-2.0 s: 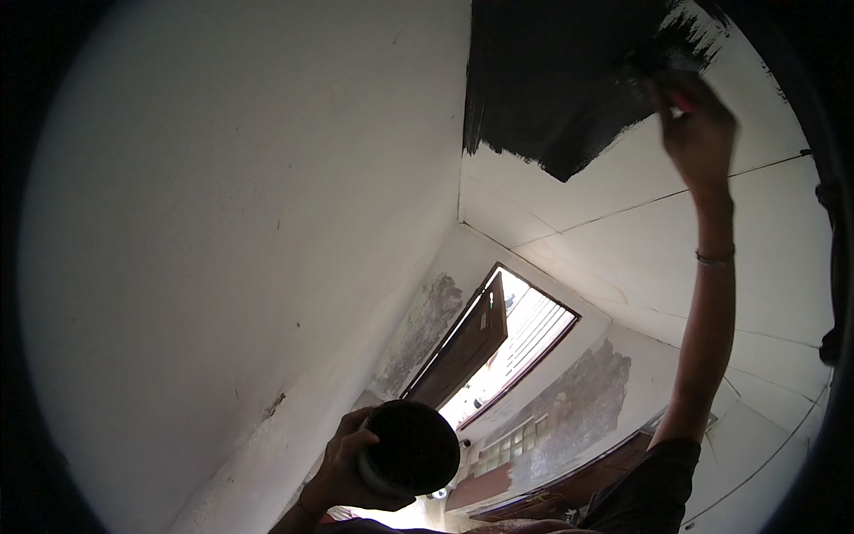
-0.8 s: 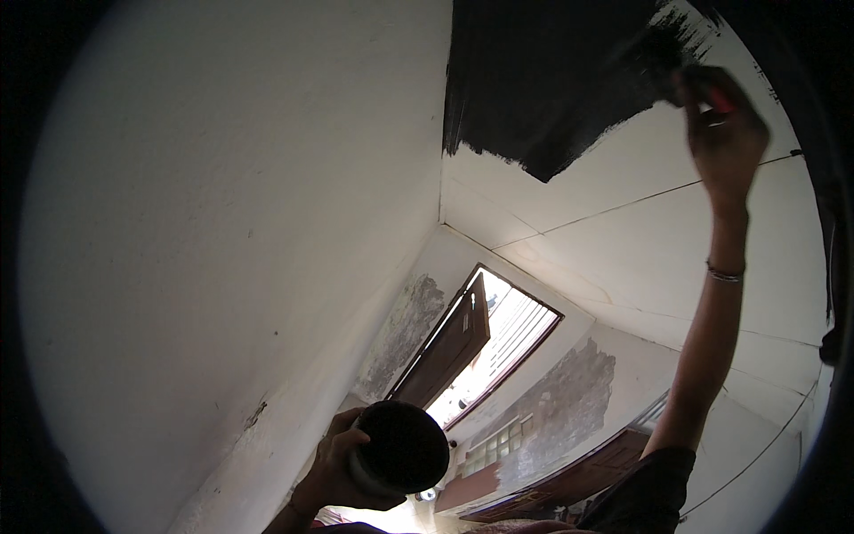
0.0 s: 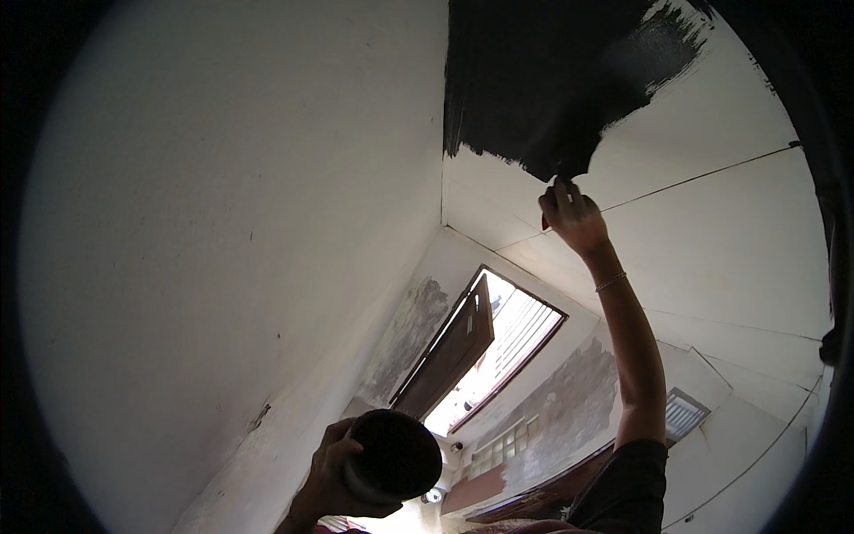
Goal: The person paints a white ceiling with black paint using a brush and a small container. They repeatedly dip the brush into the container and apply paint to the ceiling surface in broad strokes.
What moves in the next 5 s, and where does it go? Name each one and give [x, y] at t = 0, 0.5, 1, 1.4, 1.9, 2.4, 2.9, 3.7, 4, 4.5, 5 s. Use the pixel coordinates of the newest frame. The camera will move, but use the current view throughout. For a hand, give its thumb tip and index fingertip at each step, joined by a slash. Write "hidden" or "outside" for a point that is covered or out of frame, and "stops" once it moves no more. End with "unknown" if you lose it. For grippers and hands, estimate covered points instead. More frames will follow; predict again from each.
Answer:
paintbrush with red-tipped handle: [564, 171] [706, 73] [689, 90] [720, 72] [642, 103] [644, 103] [648, 89] [667, 83] [661, 80] [699, 72] [638, 68]
small round container of black paint: [392, 457] [401, 450] stops
left hand: [398, 504]/[363, 445] [405, 499]/[371, 436] [408, 502]/[379, 436] [406, 497]/[380, 433] [402, 485]/[379, 435] unknown
right hand: [547, 198]/[556, 196] [716, 89]/[720, 82] [696, 120]/[704, 112] [722, 104]/[729, 87] [623, 127]/[617, 124] [605, 123]/[608, 114] [618, 110]/[618, 108] [646, 112]/[643, 94] [652, 106]/[641, 75] [672, 95]/[682, 79] [608, 89]/[604, 72]

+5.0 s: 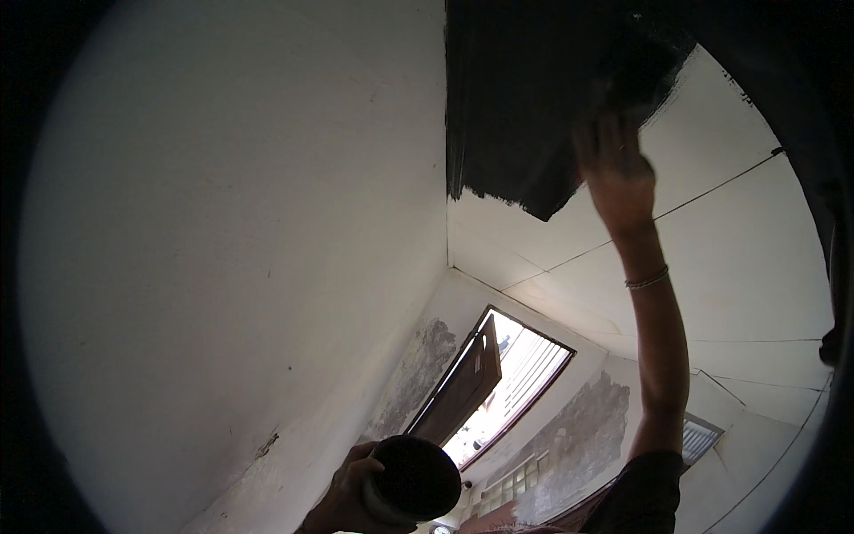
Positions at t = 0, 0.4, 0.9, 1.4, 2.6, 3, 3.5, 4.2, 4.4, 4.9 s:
paintbrush with red-tipped handle: [619, 104] [666, 51] [612, 107] [611, 99] [666, 99] [565, 190] [550, 204] [502, 451] [477, 468] [454, 462]
small round container of black paint: [412, 481] [410, 480] [411, 479] [409, 477] [406, 481] [398, 485] [384, 483] [411, 470] [418, 472] [428, 479]
left hand: [410, 526]/[384, 465] [408, 522]/[383, 464] [411, 522]/[383, 462] [411, 521]/[385, 462] [408, 527]/[380, 466] [402, 532]/[368, 468] [391, 529]/[354, 469] [416, 508]/[393, 462] [425, 506]/[404, 464] [435, 519]/[420, 476]
right hand: [593, 128]/[587, 112] [659, 56]/[668, 47] [589, 130]/[582, 117] [571, 126]/[572, 120] [642, 126]/[639, 114] [551, 212]/[550, 202] [547, 229]/[541, 218] [531, 445]/[543, 446] [485, 455]/[493, 455] [439, 457]/[450, 453]

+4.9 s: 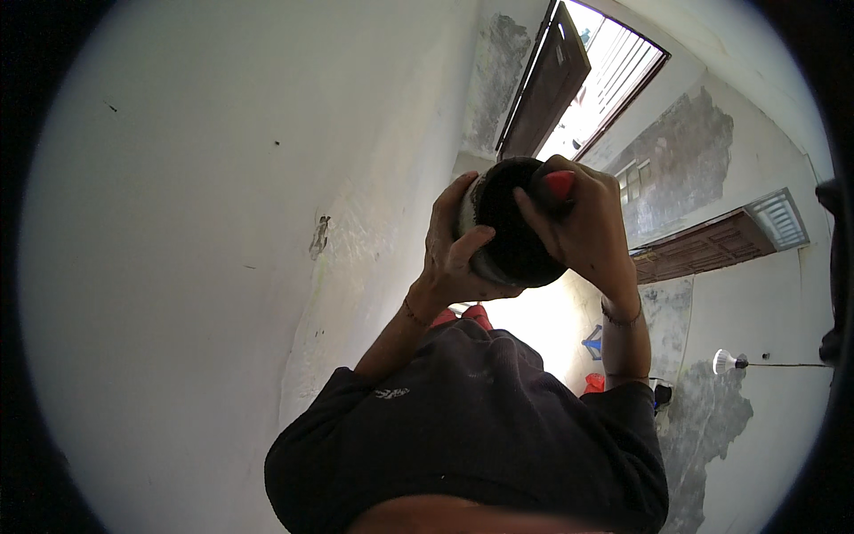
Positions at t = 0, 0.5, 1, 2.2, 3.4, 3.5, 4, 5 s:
paintbrush with red-tipped handle: [544, 198] [614, 197] [693, 179] [783, 165] [755, 150] [735, 154] [657, 202] [629, 228]
small round container of black paint: [512, 224] [534, 222] [545, 221] [546, 243] [548, 232] [551, 229] [552, 209] [550, 214]
left hand: [528, 277]/[496, 227] [547, 273]/[514, 216] [553, 274]/[526, 212] [548, 295]/[523, 234] [552, 283]/[526, 224] [554, 281]/[528, 220] [560, 263]/[532, 200] [560, 265]/[536, 204]
right hand: [521, 192]/[537, 182] [613, 184]/[630, 173] [730, 181]/[756, 163] unknown

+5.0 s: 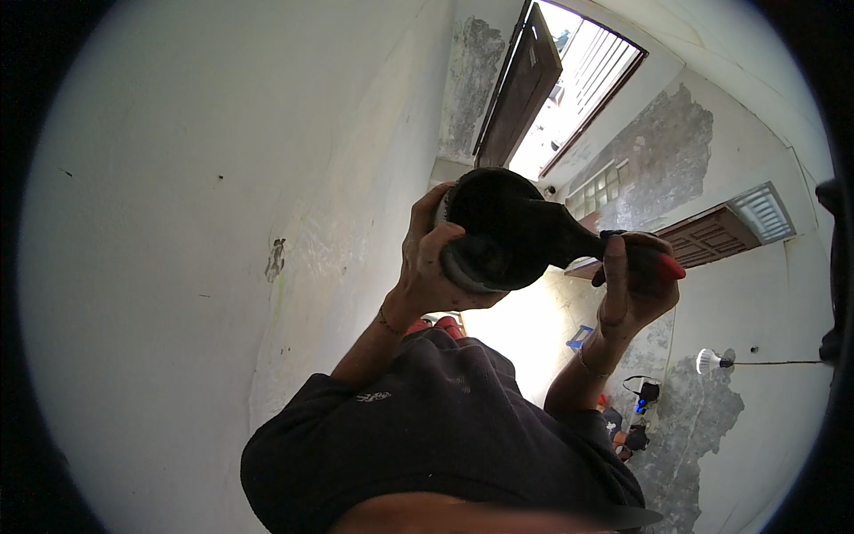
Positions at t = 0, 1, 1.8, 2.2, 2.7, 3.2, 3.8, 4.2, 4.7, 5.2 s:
paintbrush with red-tipped handle: [580, 242] [598, 236] [596, 248] [587, 244] [587, 242] [587, 239] [575, 256] [572, 251] [596, 207] [729, 129]
small round container of black paint: [492, 231] [509, 238] [509, 241] [511, 242] [512, 240] [513, 240] [505, 240] [502, 243] [496, 231] [484, 225]
left hand: [510, 282]/[471, 224] [516, 290]/[487, 234] [518, 293]/[492, 235] [518, 294]/[492, 237] [519, 293]/[495, 231] [518, 293]/[494, 230] [514, 294]/[488, 233] [510, 296]/[482, 236] [503, 288]/[466, 217] [491, 280]/[451, 215]
right hand: [615, 238]/[626, 237] [624, 245]/[637, 245] [622, 243]/[633, 243] [618, 240]/[628, 243] [619, 237]/[626, 236] [615, 237]/[623, 238] [604, 241]/[615, 243] [609, 234]/[620, 236] [642, 226]/[633, 209] [726, 189]/[753, 175]

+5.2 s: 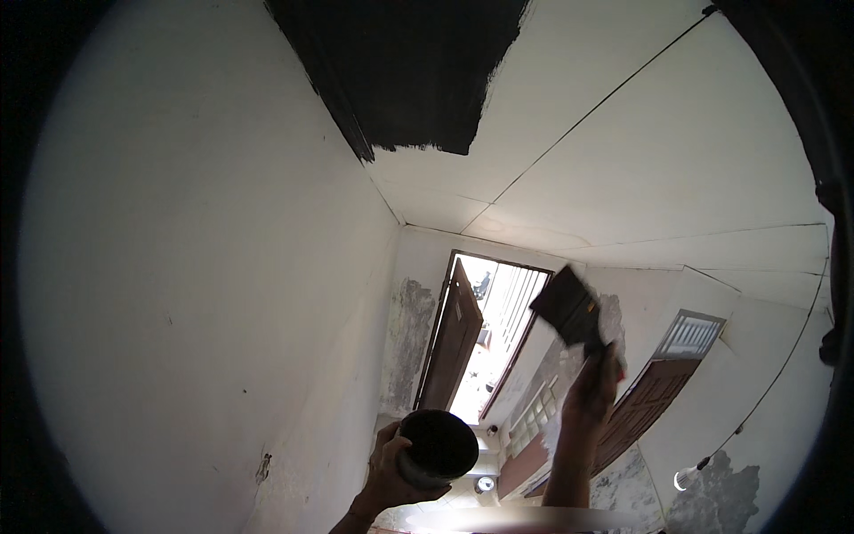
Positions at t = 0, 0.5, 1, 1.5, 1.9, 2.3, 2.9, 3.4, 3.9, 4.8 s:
paintbrush with red-tipped handle: [583, 327] [530, 142] [529, 120] [614, 61] [522, 119] [514, 130] [506, 128] [509, 124] [525, 108] [512, 109]
small round container of black paint: [436, 447] [428, 455] [419, 456] [423, 457] [414, 456] [409, 455] [402, 455] stops
left hand: [448, 485]/[413, 441] [444, 489]/[404, 449] [437, 492]/[394, 448] [440, 492]/[397, 452] [435, 495]/[387, 451] [430, 491]/[383, 451] [425, 492]/[375, 453] stops
right hand: [592, 363]/[609, 342] [531, 156]/[539, 147] [530, 129]/[536, 120] [621, 73]/[625, 61] [528, 121]/[529, 116] [518, 140]/[519, 131] [507, 134]/[511, 133] [509, 132]/[509, 125] [529, 120]/[529, 109] [512, 113]/[509, 107]

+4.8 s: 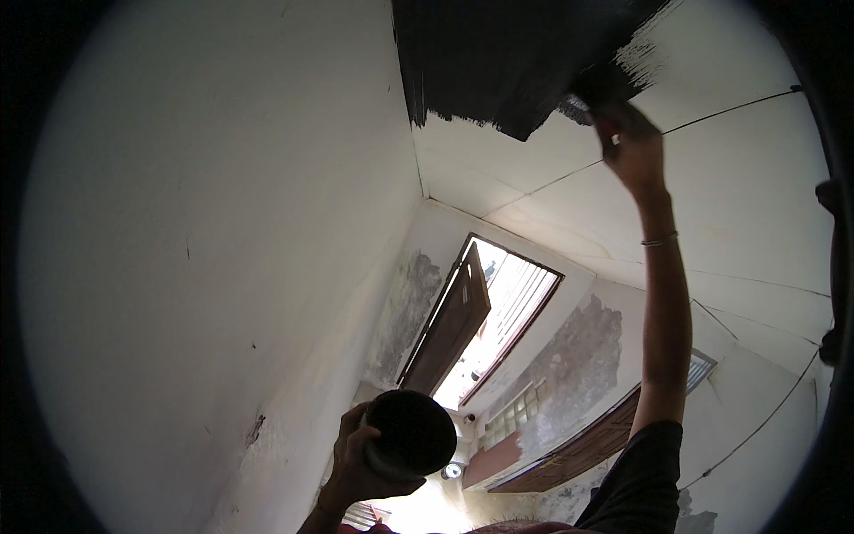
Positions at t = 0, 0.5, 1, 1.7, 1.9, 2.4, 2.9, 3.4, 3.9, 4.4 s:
paintbrush with red-tipped handle: [596, 107] [569, 136] [694, 85] [763, 61] [737, 67] [602, 138] [784, 115] [597, 127] [773, 80] [616, 129]
left hand: [423, 476]/[383, 428] [419, 475]/[379, 428] [419, 475]/[379, 425] [420, 475]/[381, 423] [423, 478]/[382, 426] [417, 486]/[379, 433] [424, 483]/[386, 433] [399, 485]/[361, 427] [409, 469]/[371, 414] [413, 469]/[380, 407]
right hand: [595, 110]/[595, 104] [564, 146]/[559, 129] [694, 90]/[703, 81] [762, 85]/[769, 68] [720, 93]/[718, 72] [588, 153]/[589, 152] [748, 65]/[752, 58] [578, 155]/[574, 151] [751, 56]/[751, 40] [605, 159]/[605, 166]

